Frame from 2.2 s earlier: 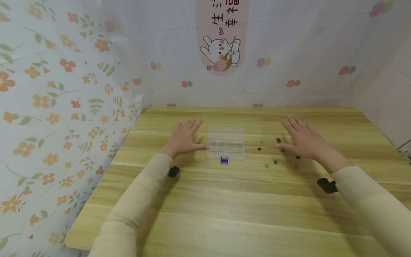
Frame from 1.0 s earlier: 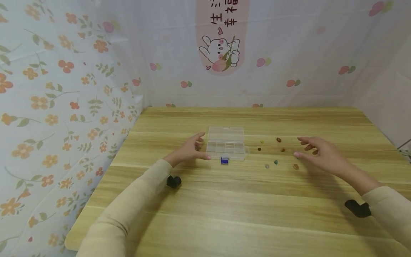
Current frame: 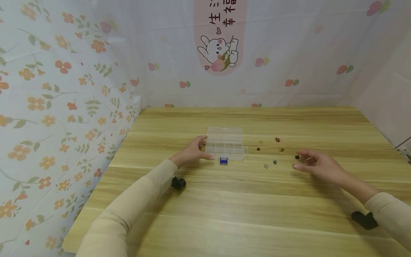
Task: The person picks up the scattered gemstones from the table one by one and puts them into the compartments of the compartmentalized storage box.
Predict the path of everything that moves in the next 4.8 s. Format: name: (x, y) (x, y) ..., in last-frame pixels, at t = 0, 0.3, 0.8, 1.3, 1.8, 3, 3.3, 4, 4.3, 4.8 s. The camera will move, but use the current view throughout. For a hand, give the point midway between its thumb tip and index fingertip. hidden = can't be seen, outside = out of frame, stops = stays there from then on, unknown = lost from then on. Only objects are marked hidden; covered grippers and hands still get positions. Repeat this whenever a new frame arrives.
pale orange gemstone: (295, 166) (295, 166) (295, 166) (295, 166) (295, 166) (295, 165) (294, 161) (277, 151) (266, 149) (246, 146)
right hand: (299, 159) (298, 163) (296, 166) (296, 166) (297, 167) (297, 166) (295, 163) (278, 152) (266, 150) (247, 147)

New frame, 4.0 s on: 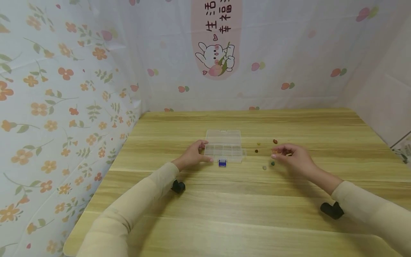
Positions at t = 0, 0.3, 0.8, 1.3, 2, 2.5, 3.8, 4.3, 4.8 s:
pale orange gemstone: (274, 152) (263, 150) (244, 147) (230, 143) (217, 143) (212, 144) (210, 146) hidden hidden
right hand: (275, 153) (263, 151) (245, 148) (231, 145) (217, 144) (213, 144) (211, 147) (212, 147) (215, 145)

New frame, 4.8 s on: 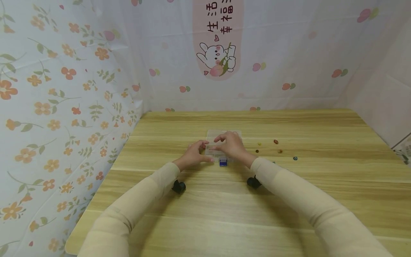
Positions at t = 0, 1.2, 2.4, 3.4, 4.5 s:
right hand: (216, 145) (250, 138) (287, 146) (297, 156) (296, 159)

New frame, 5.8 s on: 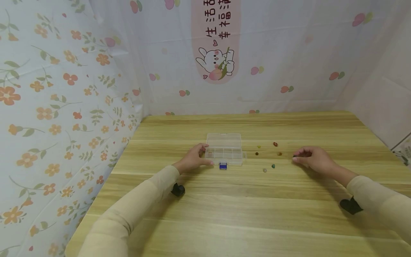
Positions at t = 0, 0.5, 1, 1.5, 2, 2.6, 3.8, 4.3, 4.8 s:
dark green gemstone: (295, 156) (287, 151) (275, 144) (262, 141) (245, 141) (229, 143) (219, 146) stops
right hand: (296, 158) (290, 152) (278, 147) (264, 143) (247, 143) (230, 144) (220, 148) stops

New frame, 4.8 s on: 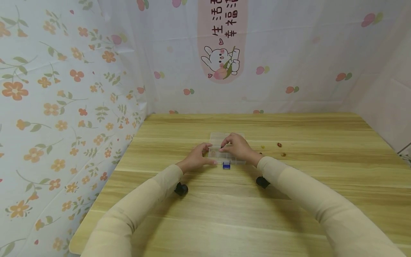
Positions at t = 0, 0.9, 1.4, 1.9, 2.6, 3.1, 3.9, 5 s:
right hand: (222, 150) (224, 148) (231, 143) (242, 140) (262, 140) (275, 142) (286, 151) (285, 155)

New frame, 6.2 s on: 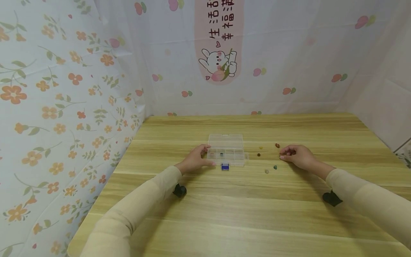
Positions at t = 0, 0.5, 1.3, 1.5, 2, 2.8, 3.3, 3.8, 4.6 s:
amber brown gemstone: (281, 154) (281, 152) (275, 146) (272, 145) (262, 141) (243, 140) (235, 142) (232, 145) (230, 147)
right hand: (283, 156) (283, 154) (277, 149) (275, 147) (264, 143) (245, 142) (237, 144) (234, 146) (231, 149)

